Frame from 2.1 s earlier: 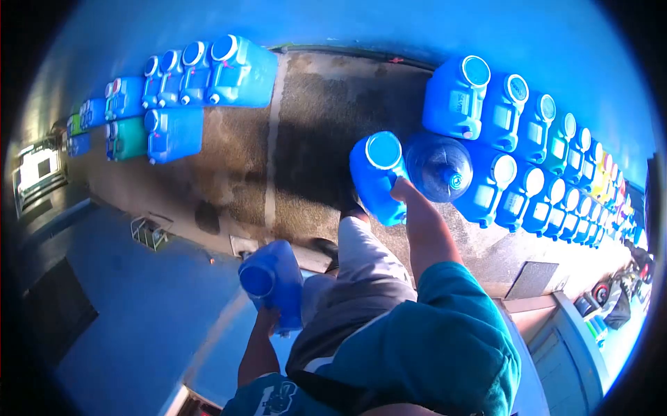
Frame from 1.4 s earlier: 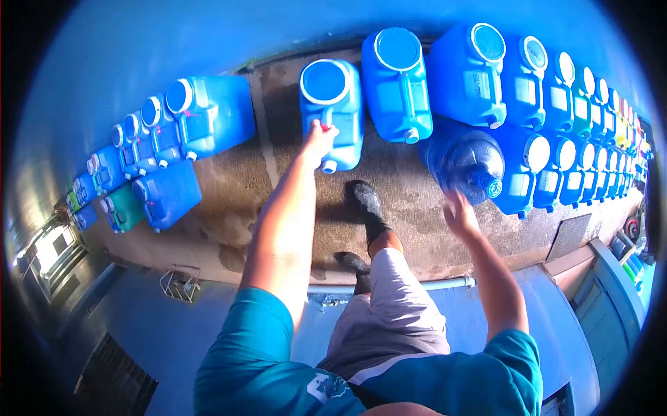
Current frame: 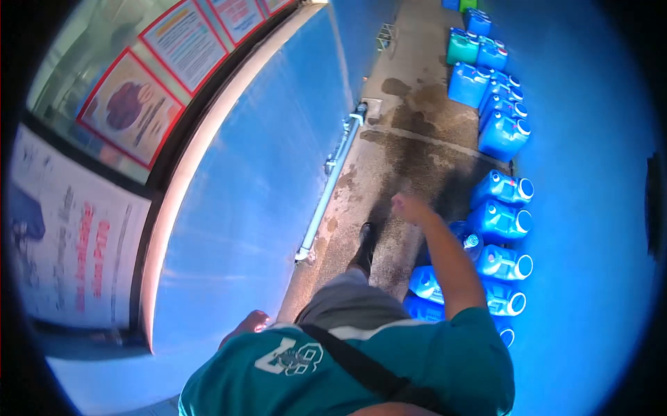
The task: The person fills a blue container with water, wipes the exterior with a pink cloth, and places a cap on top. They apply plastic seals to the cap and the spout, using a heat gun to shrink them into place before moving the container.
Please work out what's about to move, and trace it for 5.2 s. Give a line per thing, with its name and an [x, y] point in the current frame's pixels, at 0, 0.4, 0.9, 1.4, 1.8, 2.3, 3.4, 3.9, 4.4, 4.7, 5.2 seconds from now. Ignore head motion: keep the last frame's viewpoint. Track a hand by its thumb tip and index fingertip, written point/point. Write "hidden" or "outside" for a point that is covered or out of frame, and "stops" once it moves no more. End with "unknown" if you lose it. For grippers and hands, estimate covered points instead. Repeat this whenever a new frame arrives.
left hand: [273, 317]/[271, 317] [258, 353]/[256, 343] [239, 411]/[239, 404] outside [175, 404]/[173, 401] [151, 408]/[154, 409] [98, 232]/[100, 231] [107, 185]/[112, 181] [110, 133]/[119, 109] [109, 134]/[122, 105] [111, 135]/[124, 115]
right hand: [399, 206]/[400, 199] [398, 386]/[398, 382] [329, 406]/[330, 400] outside [257, 396]/[262, 395] [186, 392]/[190, 392] [93, 243]/[96, 244] [83, 205]/[86, 204] [104, 152]/[116, 153] [123, 145]/[143, 142] [127, 145]/[142, 146]

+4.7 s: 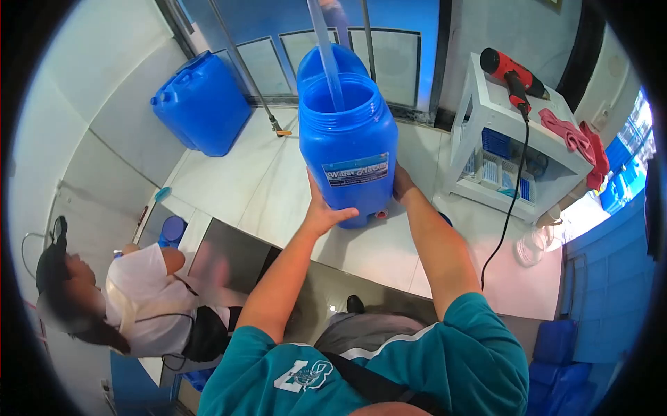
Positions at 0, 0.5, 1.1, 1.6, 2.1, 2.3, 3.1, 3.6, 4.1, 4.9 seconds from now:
open blue water container with label: [348, 144] [349, 138] [365, 152] stops
left hand: [358, 214]/[314, 164] [359, 212]/[330, 175] [358, 232]/[324, 200] [362, 238]/[337, 206] [374, 235]/[329, 222] [379, 245]/[344, 232] [382, 246]/[378, 233] [379, 245]/[374, 235] [379, 244]/[375, 234] [297, 190]/[301, 187]
right hand: [391, 150]/[376, 159] [389, 151]/[383, 154] [397, 135]/[399, 135] [474, 238]/[467, 233] [494, 277]/[494, 262] [483, 261]/[485, 242] [484, 261]/[488, 240] [482, 262]/[487, 240] [481, 250]/[485, 239] [461, 217]/[458, 212]

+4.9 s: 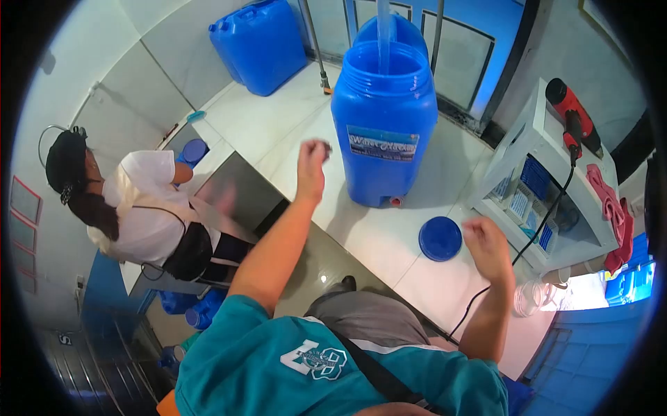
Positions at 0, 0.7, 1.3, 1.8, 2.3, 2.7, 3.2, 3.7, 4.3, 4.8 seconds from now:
left hand: [318, 145]/[324, 143] [331, 74]/[332, 60] [446, 118]/[463, 121] [547, 231]/[553, 235] [336, 139]/[350, 134] [371, 217]/[357, 184] [364, 214]/[356, 186] [370, 217]/[360, 192] [362, 212]/[350, 192] [366, 213]/[354, 192]
right hand: [469, 231]/[469, 226] [430, 130]/[441, 120] [498, 339]/[505, 332] [469, 344]/[471, 339] [499, 305]/[498, 297] [450, 185]/[453, 174] [441, 139]/[442, 128] [479, 260]/[484, 247] [472, 277]/[489, 264] [468, 239]/[478, 223]

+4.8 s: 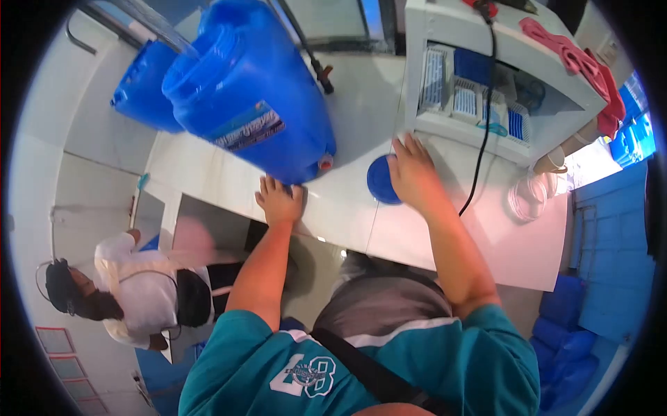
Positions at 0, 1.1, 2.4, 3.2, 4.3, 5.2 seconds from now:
pink cloth: [563, 52] [604, 57] [361, 223] [332, 247] [345, 292] [405, 348]
left hand: [295, 187]/[276, 174] [336, 195]/[331, 181] [223, 249]/[230, 231] [246, 215]/[337, 197] [319, 304]/[311, 285] [420, 355]/[433, 368]

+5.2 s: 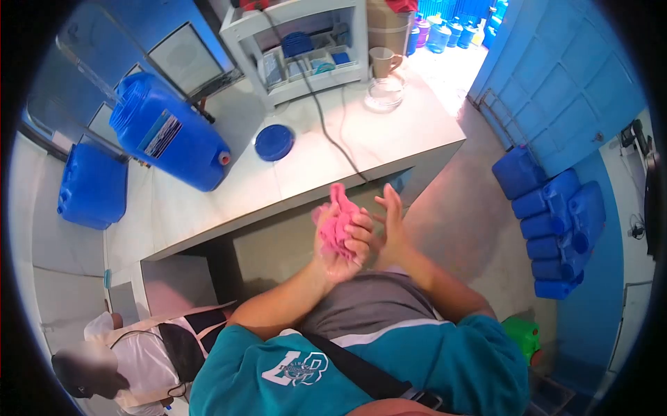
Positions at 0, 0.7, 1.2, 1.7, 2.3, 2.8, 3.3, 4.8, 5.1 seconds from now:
pink cloth: [338, 224] [520, 184] [544, 177] [472, 187] [285, 197] [183, 206] [184, 141] [226, 189] [215, 194]
left hand: [341, 205]/[364, 211] [520, 187]/[520, 175] [547, 183]/[544, 181] [476, 195]/[475, 189] [282, 200]/[291, 195] [175, 208]/[162, 201] [158, 123]/[155, 123] [193, 239]/[195, 245] [191, 237]/[175, 237]
right hand: [365, 214]/[383, 187] [519, 187]/[518, 185] [538, 188]/[558, 174] [474, 200]/[474, 192] [306, 214]/[296, 178] [187, 206]/[188, 189] [193, 132]/[188, 119] [227, 148]/[229, 155] [236, 155]/[234, 151]

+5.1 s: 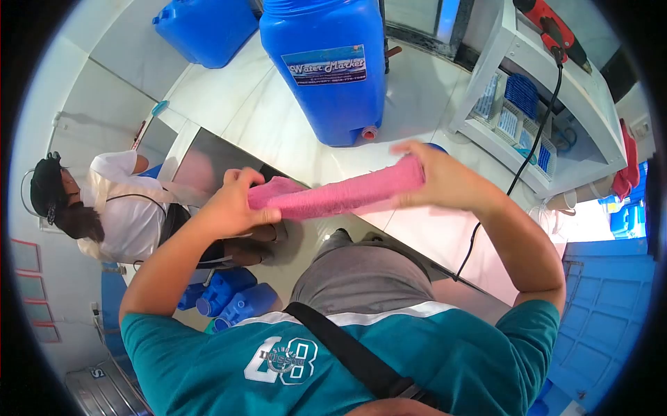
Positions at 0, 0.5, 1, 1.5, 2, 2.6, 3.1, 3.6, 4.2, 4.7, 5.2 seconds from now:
open blue water container with label: [327, 66] [327, 66] [327, 66] [330, 41] [329, 28] [325, 21] [324, 29] [311, 27] [315, 30] [315, 32] [329, 14]
pink cloth: [339, 193] [382, 193] [455, 135] outside [370, 15] [379, 1] outside [326, 22] [322, 63] [351, 13] [316, 28]
left hand: [272, 206]/[253, 178] [337, 158]/[346, 161] [462, 137]/[465, 108] [243, 6]/[273, 2] [240, 16]/[266, 8] [244, 25]/[275, 9] [253, 12]/[277, 0] outside outside outside outside
right hand: [402, 187]/[401, 170] [422, 169]/[414, 157] [399, 146]/[427, 117] [367, 11]/outside [375, 1]/outside outside outside [312, 38]/outside [306, 89]/[289, 65] [353, 3]/outside [283, 66]/[273, 27]

